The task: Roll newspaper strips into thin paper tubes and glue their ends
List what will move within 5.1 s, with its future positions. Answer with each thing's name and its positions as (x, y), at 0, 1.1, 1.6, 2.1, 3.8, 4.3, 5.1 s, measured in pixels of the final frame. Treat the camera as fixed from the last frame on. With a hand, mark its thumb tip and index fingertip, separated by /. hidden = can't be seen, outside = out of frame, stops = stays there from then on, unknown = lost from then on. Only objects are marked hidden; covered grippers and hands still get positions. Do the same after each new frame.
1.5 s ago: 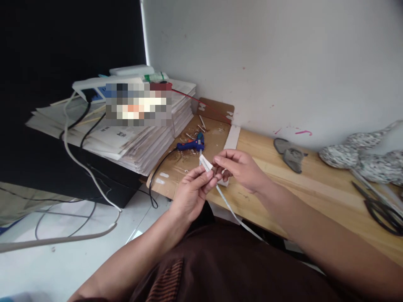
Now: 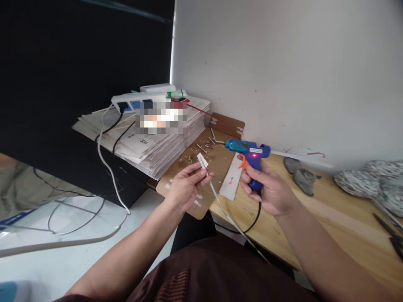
thin rolled paper tube: (216, 195) (218, 193) (218, 193) (214, 192) (221, 198) (241, 190) (258, 198)
blue hot glue gun: (251, 154) (246, 169) (245, 171) (247, 172) (213, 157) stops
left hand: (207, 171)/(205, 165) (211, 170)/(209, 161) (211, 171)/(208, 162) (207, 169)/(203, 161) (216, 180)/(211, 172) (236, 182)/(231, 179) (253, 191)/(248, 187)
right hand: (247, 168)/(247, 169) (240, 183)/(237, 182) (240, 184)/(237, 179) (239, 185)/(235, 177) unknown

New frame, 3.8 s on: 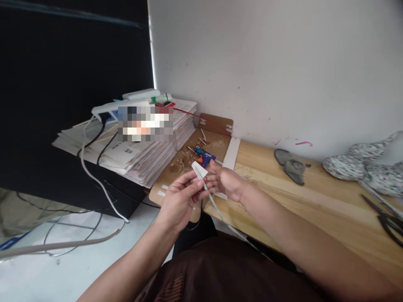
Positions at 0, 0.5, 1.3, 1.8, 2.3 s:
thin rolled paper tube: (212, 199) (229, 189) (246, 195) (243, 197) (247, 198)
left hand: (204, 182)/(200, 174) (224, 182)/(219, 180) (240, 189)/(236, 186) (238, 191)/(233, 186) (242, 192)/(237, 188)

